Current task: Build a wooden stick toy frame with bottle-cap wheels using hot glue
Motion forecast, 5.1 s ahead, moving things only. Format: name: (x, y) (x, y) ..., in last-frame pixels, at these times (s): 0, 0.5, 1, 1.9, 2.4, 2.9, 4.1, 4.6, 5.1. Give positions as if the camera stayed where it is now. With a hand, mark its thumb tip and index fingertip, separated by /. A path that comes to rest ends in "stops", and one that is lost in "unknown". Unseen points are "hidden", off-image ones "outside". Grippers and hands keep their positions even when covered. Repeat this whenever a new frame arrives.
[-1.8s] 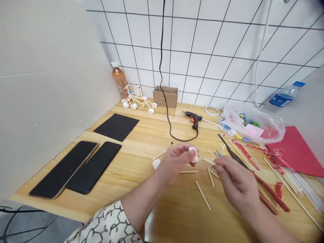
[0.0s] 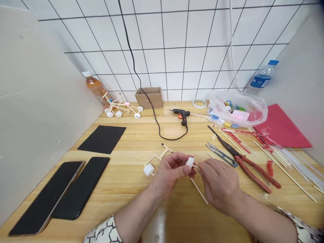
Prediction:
white bottle cap: (190, 163) (193, 166) (189, 170) (189, 170) (188, 167) (188, 168) (187, 167) (188, 168) (188, 165)
wooden axle stick with white cap wheel: (196, 167) (188, 165) (189, 168) (189, 167) (189, 166) hidden hidden hidden hidden
left hand: (194, 168)/(192, 160) (200, 179)/(197, 160) (198, 180)/(194, 170) (196, 179)/(195, 171) (195, 176)/(191, 169) (195, 177)/(194, 170) (195, 176)/(192, 171) (195, 175)/(193, 171) (194, 171)/(193, 170)
right hand: (204, 171)/(198, 175) (197, 168)/(196, 176) (204, 176)/(192, 175) (198, 174)/(194, 177) (205, 175)/(194, 173) (200, 173)/(196, 176) (204, 174)/(194, 174) (197, 173)/(193, 173) (202, 170)/(193, 170)

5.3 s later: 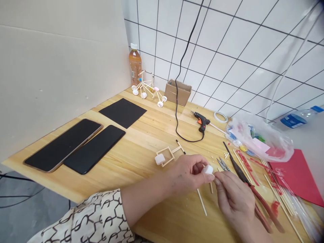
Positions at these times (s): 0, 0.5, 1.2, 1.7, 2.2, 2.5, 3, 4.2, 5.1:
white bottle cap: (208, 170) (205, 166) (199, 173) (207, 190) (205, 191) (202, 184) hidden (203, 168) (205, 167)
wooden axle stick with white cap wheel: (214, 174) (216, 175) (218, 178) (218, 179) (217, 182) (213, 175) (213, 174) (218, 186) (208, 172)
left hand: (216, 181)/(212, 170) (212, 173)/(212, 166) (208, 176)/(207, 179) (218, 184)/(210, 186) (220, 187)/(212, 187) (213, 178)/(208, 181) (211, 180)/(216, 183) (205, 165)/(205, 162) (206, 171)/(207, 165)
right hand: (217, 180)/(212, 177) (221, 186)/(216, 164) (220, 181)/(218, 173) (214, 184)/(211, 165) (209, 184)/(215, 157) (213, 181)/(216, 161) (213, 175)/(212, 177) (218, 178)/(216, 180) (211, 179)/(207, 179)

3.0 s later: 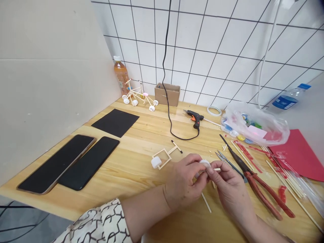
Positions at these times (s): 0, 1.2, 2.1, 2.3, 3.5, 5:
white bottle cap: hidden (199, 163) (200, 162) (200, 162) (211, 169) (210, 176)
wooden axle stick with white cap wheel: (209, 167) (214, 178) (204, 166) (205, 165) (225, 194) hidden
left hand: (207, 173)/(212, 175) (200, 159)/(200, 157) (202, 165)/(203, 160) (205, 167)/(205, 163) (205, 178)/(218, 167) (216, 183)/(220, 180)
right hand: (208, 168)/(210, 170) (213, 170)/(212, 172) (208, 173)/(204, 174) (209, 172)/(205, 171) (213, 173)/(211, 183) (215, 182)/(205, 178)

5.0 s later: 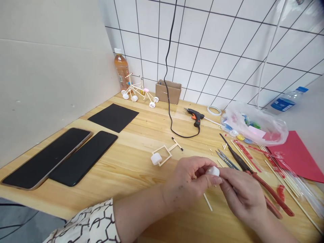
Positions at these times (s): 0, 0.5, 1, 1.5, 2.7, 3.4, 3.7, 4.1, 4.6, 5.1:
white bottle cap: (214, 172) (213, 172) (206, 160) (200, 156) hidden (194, 164) (193, 165) (198, 160) (195, 154) (184, 149)
wooden axle stick with white cap wheel: hidden hidden (230, 171) (234, 165) (245, 178) (238, 168) (234, 168) (234, 165) (229, 164) (222, 162)
short wooden stick: (200, 171) (200, 171) (200, 171) (200, 171) (200, 171) (200, 171) (200, 171) (200, 171) (200, 171) (192, 173)
left hand: (221, 179)/(224, 176) (220, 178)/(222, 178) (214, 163)/(211, 162) (205, 158)/(209, 152) (204, 171)/(207, 180) (205, 165)/(207, 170) (202, 165)/(204, 171) (207, 173)/(205, 157) (204, 163)/(201, 153) (195, 158)/(190, 147)
right hand: (218, 179)/(209, 175) (216, 178)/(208, 176) (213, 176)/(213, 162) (215, 172)/(211, 158) (212, 179)/(212, 185) (215, 172)/(209, 174) (213, 169)/(212, 177) (217, 163)/(208, 162) (218, 161)/(209, 160) (199, 172)/(195, 173)

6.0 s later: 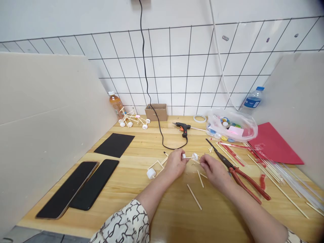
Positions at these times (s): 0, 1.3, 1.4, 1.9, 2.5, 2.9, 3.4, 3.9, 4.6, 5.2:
short wooden stick: (196, 161) (141, 146) (142, 148) (145, 154) (148, 161) (148, 160) (143, 158) (144, 160) (146, 162) (147, 164)
left hand: (187, 159)/(187, 156) (147, 149)/(147, 153) (147, 152)/(147, 157) (146, 161)/(149, 165) (151, 180)/(152, 167) (150, 174)/(153, 166) (153, 163)/(152, 168) (152, 164)/(151, 171) (154, 167)/(153, 174) (155, 170)/(152, 176)
right hand: (202, 163)/(201, 166) (191, 161)/(188, 156) (190, 160)/(187, 156) (189, 156)/(186, 152) (173, 161)/(168, 158) (173, 157)/(168, 155) (171, 148)/(171, 152) (171, 161)/(172, 167) (166, 173)/(171, 181) (167, 175)/(170, 183)

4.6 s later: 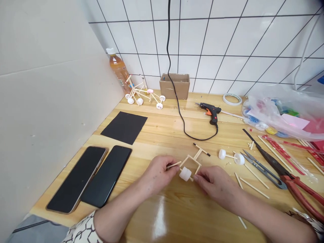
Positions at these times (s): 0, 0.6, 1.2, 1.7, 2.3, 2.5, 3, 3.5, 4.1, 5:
wooden stick fork frame with wheel and handlebar: (191, 165) (191, 167) (191, 167) (192, 167) (191, 167) (191, 168) (190, 169) (188, 171) (186, 170) (182, 161)
short wooden stick: (174, 165) (175, 167) (176, 167) (175, 166) (181, 166) (181, 166) (180, 165) (177, 165) (174, 163) (158, 153)
left hand: (181, 167)/(179, 175) (182, 170)/(178, 177) (181, 170)/(178, 177) (185, 168)/(181, 174) (187, 179)/(186, 167) (187, 180)/(186, 166) (183, 180)/(186, 167) (180, 180)/(183, 172) (178, 179)/(182, 168) (170, 167)/(172, 153)
right hand: (196, 175)/(204, 187) (197, 177)/(202, 188) (197, 176)/(202, 188) (198, 174)/(206, 186) (210, 158)/(201, 152) (210, 158)/(200, 151) (208, 158)/(201, 152) (200, 158)/(187, 155) (281, 107)/(282, 114) (211, 173)/(202, 160)

